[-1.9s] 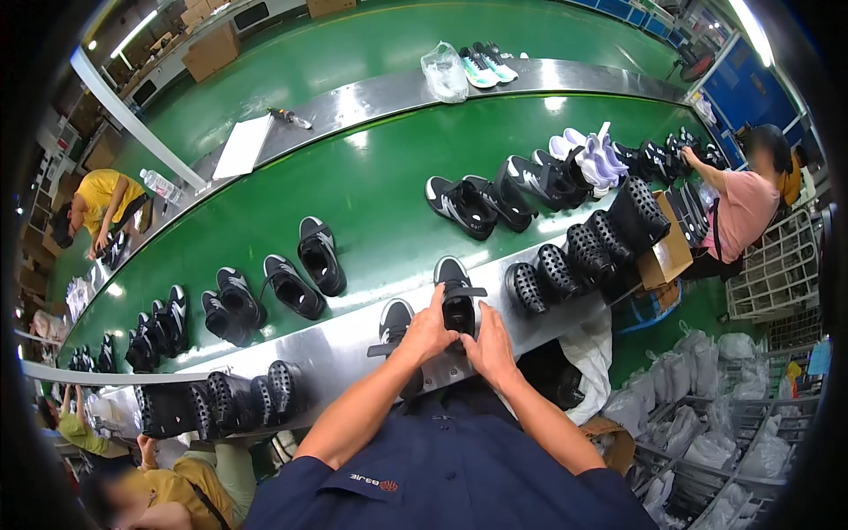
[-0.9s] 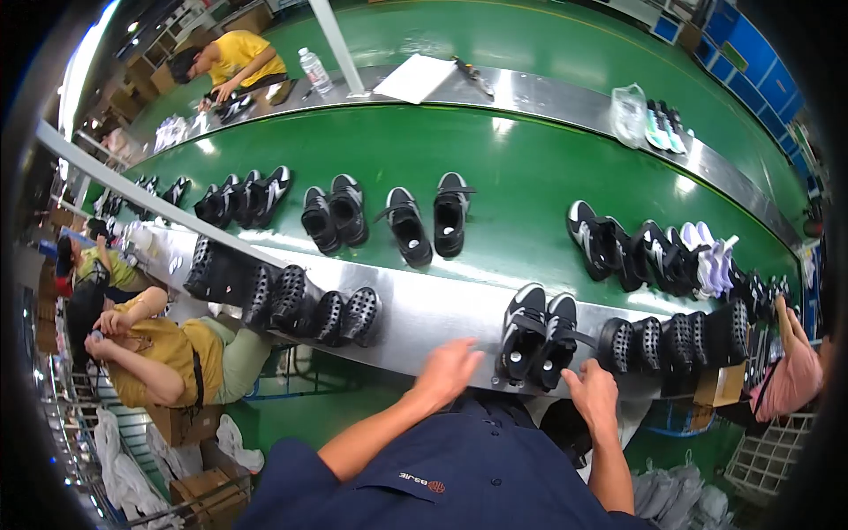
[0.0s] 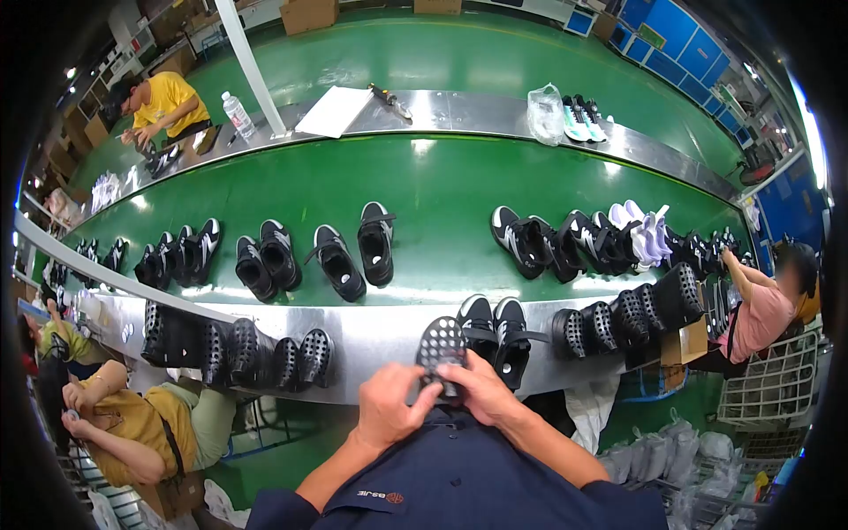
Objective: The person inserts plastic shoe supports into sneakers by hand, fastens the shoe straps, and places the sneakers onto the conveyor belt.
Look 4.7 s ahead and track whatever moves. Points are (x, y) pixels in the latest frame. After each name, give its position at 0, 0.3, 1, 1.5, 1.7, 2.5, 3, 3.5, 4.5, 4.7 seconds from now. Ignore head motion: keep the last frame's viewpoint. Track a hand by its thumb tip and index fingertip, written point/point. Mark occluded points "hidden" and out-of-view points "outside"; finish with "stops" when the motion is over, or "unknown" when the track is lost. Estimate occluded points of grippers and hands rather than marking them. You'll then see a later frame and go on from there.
black and grey strap sneaker: (477, 329) (477, 329) (473, 318) (472, 327) (466, 324) (467, 326) (470, 324) (454, 343) (435, 371) (435, 380)
black perforated plastic shoe support: (441, 352) (460, 376) hidden hidden hidden hidden hidden hidden hidden hidden
left hand: (438, 390)/(421, 369) (470, 346)/(467, 340) (466, 333)/(474, 331) (457, 343)/(456, 308) (463, 353)/(447, 312) (452, 344)/(448, 335) (466, 354)/(468, 347) (432, 366)/(408, 348) (402, 362)/(433, 330) (399, 370)/(435, 338)
right hand: (442, 367)/(440, 360) (467, 396)/(492, 367) (475, 364)/(480, 352) (480, 351)/(495, 333) (473, 351)/(490, 339) (468, 353)/(478, 355) (470, 355)/(478, 354) (452, 368)/(457, 363) (456, 380)/(459, 377) (447, 381)/(451, 378)

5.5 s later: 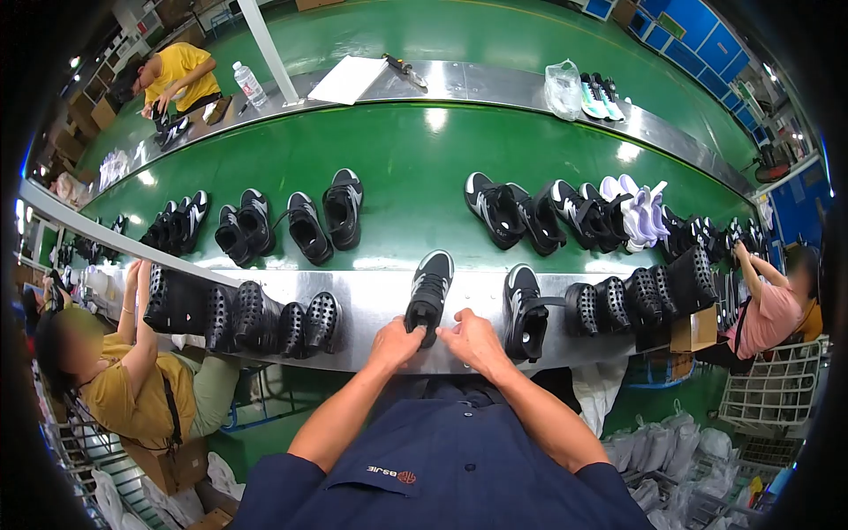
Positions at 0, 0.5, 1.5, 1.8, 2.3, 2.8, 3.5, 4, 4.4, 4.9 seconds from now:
black and grey strap sneaker: (523, 311) (523, 311) (529, 315) (525, 309) (522, 309) (520, 318) (511, 315) (513, 316) (514, 314) (500, 310)
left hand: (424, 334)/(409, 327) (417, 317)/(415, 307) (508, 337)/(501, 327) (521, 328)/(505, 332) (517, 330)/(497, 333) (504, 326)/(502, 337) (497, 328)/(497, 339) (499, 328)/(498, 341) (501, 330)/(500, 342) (442, 357)/(461, 337)
right hand: (442, 330)/(461, 320) (436, 330)/(443, 333) (531, 333)/(545, 326) (507, 340)/(509, 349) (508, 345)/(506, 349) (520, 300)/(516, 314) (519, 330)/(517, 341) (525, 339)/(523, 342) (522, 343)/(524, 338) (506, 333)/(513, 317)

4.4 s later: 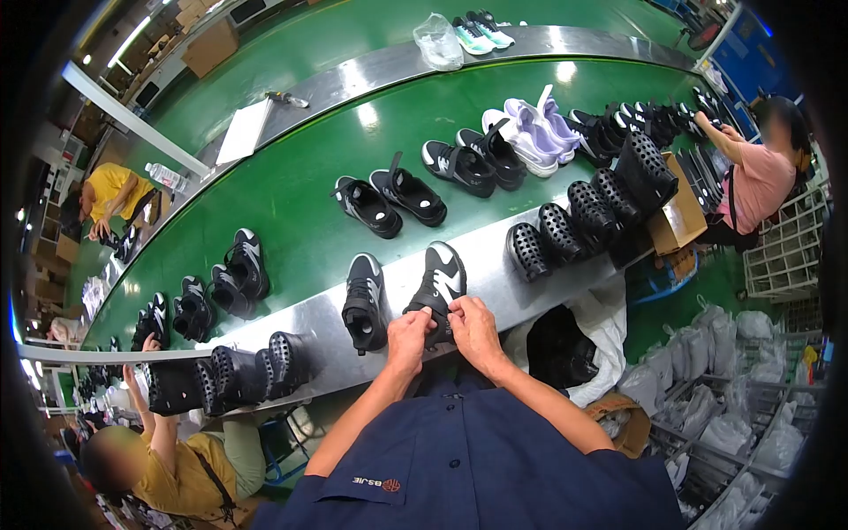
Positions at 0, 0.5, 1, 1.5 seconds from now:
black and grey strap sneaker: (364, 302) (365, 302) (310, 283) (287, 255)
black and grey strap sneaker: (439, 289) (425, 289) (345, 268) (319, 230)
left hand: (429, 310)/(434, 322) (383, 355)/(390, 331) (357, 295)/(344, 288) (388, 228)/(395, 213)
right hand: (452, 317)/(454, 310) (435, 311)/(437, 293) (497, 304)/(496, 298) (544, 360)/(545, 354)

